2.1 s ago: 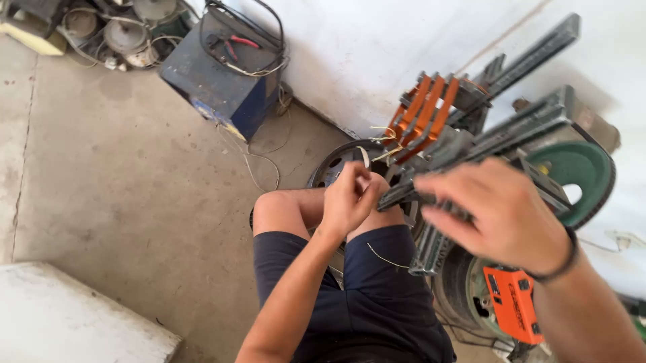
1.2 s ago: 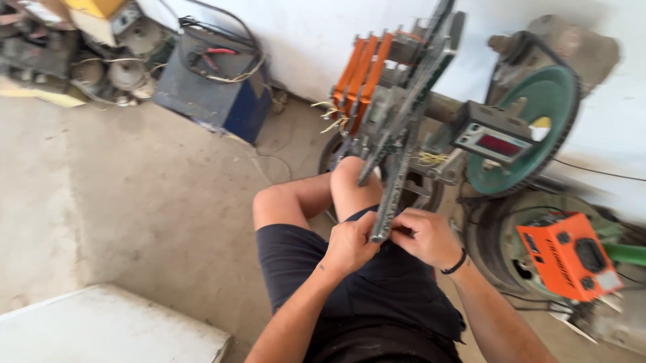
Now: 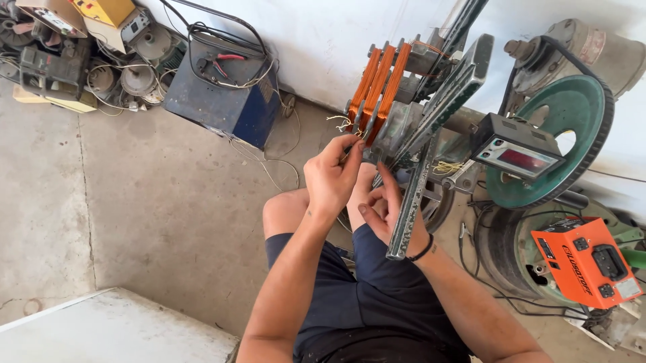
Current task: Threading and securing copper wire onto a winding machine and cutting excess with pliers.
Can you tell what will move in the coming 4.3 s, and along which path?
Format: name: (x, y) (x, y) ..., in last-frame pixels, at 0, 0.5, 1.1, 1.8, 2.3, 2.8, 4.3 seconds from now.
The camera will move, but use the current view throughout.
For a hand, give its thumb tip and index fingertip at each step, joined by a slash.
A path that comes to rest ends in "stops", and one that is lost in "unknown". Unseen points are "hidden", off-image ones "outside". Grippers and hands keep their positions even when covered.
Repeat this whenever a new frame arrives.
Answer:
short pale yellow tie string: (355, 144) (359, 132) (371, 156) (376, 153) (352, 143) (352, 143) (355, 152)
left hand: (357, 145)/(358, 143) (364, 138)/(358, 139) (372, 157)/(376, 149) (372, 156)/(375, 149) (368, 149)/(368, 147) (350, 149)/(353, 142) (365, 161)/(371, 158)
right hand: (362, 206)/(380, 166) (343, 164)/(373, 127) (357, 183)/(381, 151) (438, 222)/(436, 211) (376, 158)/(378, 161) (396, 150)/(390, 167) (369, 173)/(378, 175)

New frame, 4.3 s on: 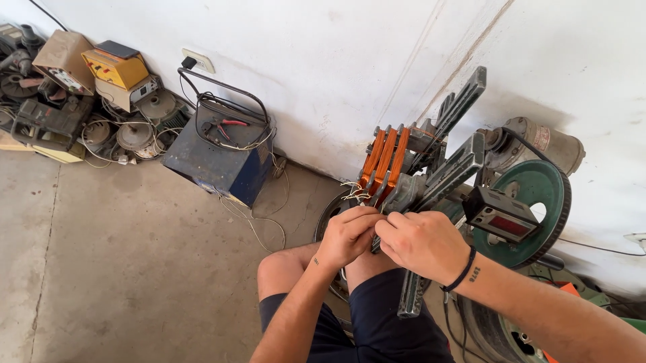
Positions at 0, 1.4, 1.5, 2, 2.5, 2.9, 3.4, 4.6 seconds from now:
rotating winding frame with copper coils: (424, 179) (417, 169) stops
short pale yellow tie string: (381, 215) (356, 206) (358, 206) (370, 201) (371, 205) (368, 205) (361, 202) (353, 198)
left hand: (379, 223)/(384, 220) (362, 220)/(366, 222) (364, 222)/(368, 223) (353, 197)/(351, 192) (372, 216)/(377, 217) (375, 217)/(380, 216) (368, 218)/(371, 217) (361, 218)/(366, 220)
right hand: (383, 234)/(391, 236) (366, 203)/(367, 207) (367, 200)/(372, 207) (390, 216)/(398, 225) (387, 217)/(398, 221) (378, 223)/(388, 219) (374, 214)/(371, 205) (367, 203)/(368, 205)

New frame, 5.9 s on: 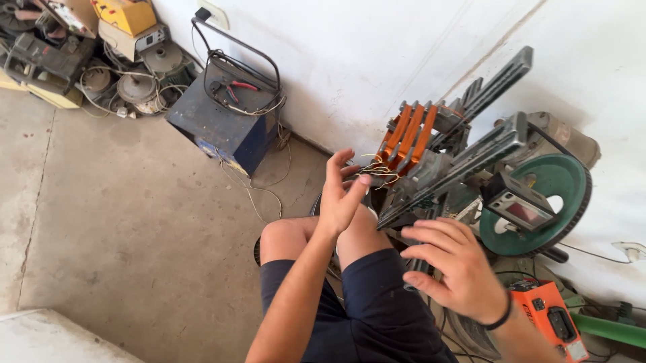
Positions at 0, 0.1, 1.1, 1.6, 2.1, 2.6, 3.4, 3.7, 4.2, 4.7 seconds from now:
rotating winding frame with copper coils: (444, 159) (446, 160) (429, 162) (409, 160) (422, 151) (426, 154) (440, 156) (433, 155) stops
red and black cutting pliers: hidden hidden hidden hidden hidden hidden (432, 292) (422, 241) (372, 207) (373, 203)
left hand: (365, 176)/(351, 151) (388, 181)/(363, 142) (398, 188)/(371, 141) (352, 186)/(352, 186) (371, 177)/(375, 195) (368, 178)/(363, 197) (382, 179)/(379, 200) stops
right hand: (406, 275)/(403, 256) (422, 267)/(427, 239) (395, 252)/(420, 221) (401, 263)/(417, 228) (494, 246)/(493, 239) (493, 200)/(501, 193) (421, 310)/(413, 288) (403, 253)/(399, 240) (355, 223)/(355, 210) (355, 212)/(354, 210)

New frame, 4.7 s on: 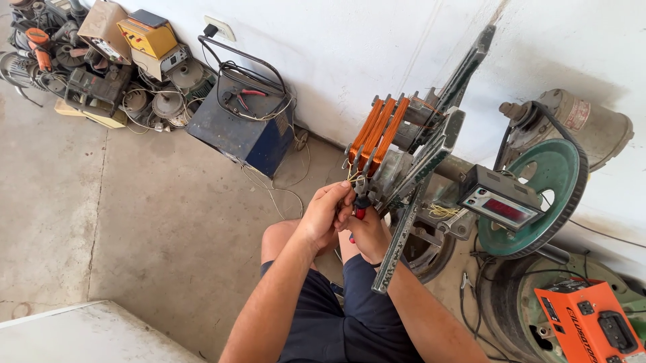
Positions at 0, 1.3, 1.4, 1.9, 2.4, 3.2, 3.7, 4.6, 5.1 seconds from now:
red and black cutting pliers: (359, 206) (353, 200) (354, 200) (346, 202) (348, 198) (434, 302) (448, 324) (449, 317) (421, 278)
bunch of pale yellow string ends: (352, 174) (346, 173) (346, 174) (341, 174) (339, 175) (433, 308) (446, 242) hidden hidden
left hand: (348, 182)/(349, 201) (338, 178)/(341, 199) (339, 178)/(341, 199) (333, 177)/(334, 197) (332, 177)/(333, 196) (425, 311)/(409, 318) (442, 251)/(428, 259) (435, 231)/(439, 235) (366, 175)/(346, 137)
right hand: (340, 216)/(341, 213) (336, 214)/(333, 207) (332, 208)/(328, 201) (331, 220)/(329, 212) (329, 214)/(323, 203) (429, 312)/(427, 307) (440, 327)/(432, 320) (439, 316)/(432, 316) (409, 279)/(401, 275)

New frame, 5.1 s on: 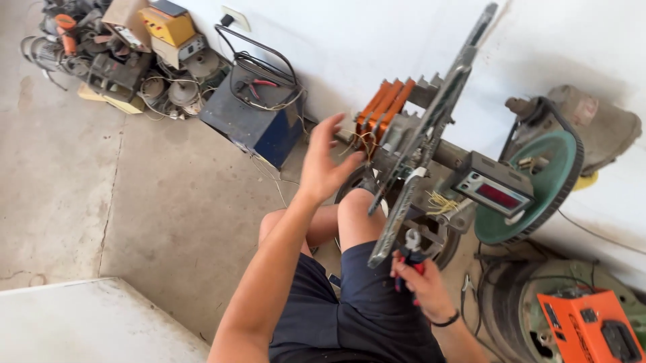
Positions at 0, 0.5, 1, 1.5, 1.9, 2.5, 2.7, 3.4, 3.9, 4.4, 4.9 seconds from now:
red and black cutting pliers: (411, 262) (364, 257) (418, 259) (379, 266) (378, 247) (376, 247) (376, 248) stops
bunch of pale yellow string ends: (363, 138) (363, 138) (343, 149) (344, 159) (352, 159) (347, 155) (340, 159) (353, 159) (345, 159) (350, 160) (360, 158)
left hand: (360, 155)/(343, 118) (378, 131)/(364, 116) (339, 154)/(335, 167) (371, 164)/(348, 129) (370, 163)/(358, 145) (358, 151)/(358, 156) (356, 155)/(352, 155) (363, 165)/(346, 132) (351, 161)/(358, 179) (346, 175)/(332, 131) (371, 164)/(359, 181)
right hand: (398, 263)/(392, 259) (349, 265)/(353, 217) (404, 262)/(405, 237) (366, 276)/(359, 232) (366, 260)/(366, 228) (364, 260)/(363, 227) (365, 262)/(364, 228) (361, 260)/(361, 226) stops

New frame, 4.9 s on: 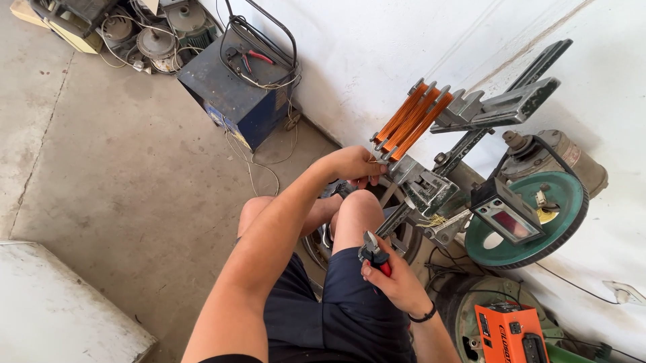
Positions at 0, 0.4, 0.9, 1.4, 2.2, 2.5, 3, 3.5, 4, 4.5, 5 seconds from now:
red and black cutting pliers: (376, 255) (390, 268) (391, 260) (374, 210) (375, 183) (375, 182) (370, 177) (371, 177) (364, 171) (355, 172) (394, 281)
bunch of pale yellow string ends: (378, 161) (372, 152) (375, 151) (376, 151) (375, 151) (374, 152) (371, 151) (370, 150) (365, 147) (352, 148) (384, 219)
left hand: (388, 169)/(371, 184) (374, 153)/(366, 181) (379, 153)/(363, 176) (376, 156)/(366, 179) (376, 157)/(367, 178) (375, 158)/(365, 179) (368, 154)/(359, 176) (367, 154)/(358, 177) (356, 147)/(351, 172) (346, 142)/(341, 167) (380, 225)/(387, 216)
right hand: (365, 266)/(366, 232) (380, 276)/(368, 248) (392, 260)/(392, 252) (363, 227)/(360, 218) (359, 189)/(360, 174) (362, 188)/(362, 182) (357, 185)/(355, 172) (357, 190)/(355, 190) (350, 184)/(353, 172) (343, 182)/(338, 181) (388, 287)/(371, 268)

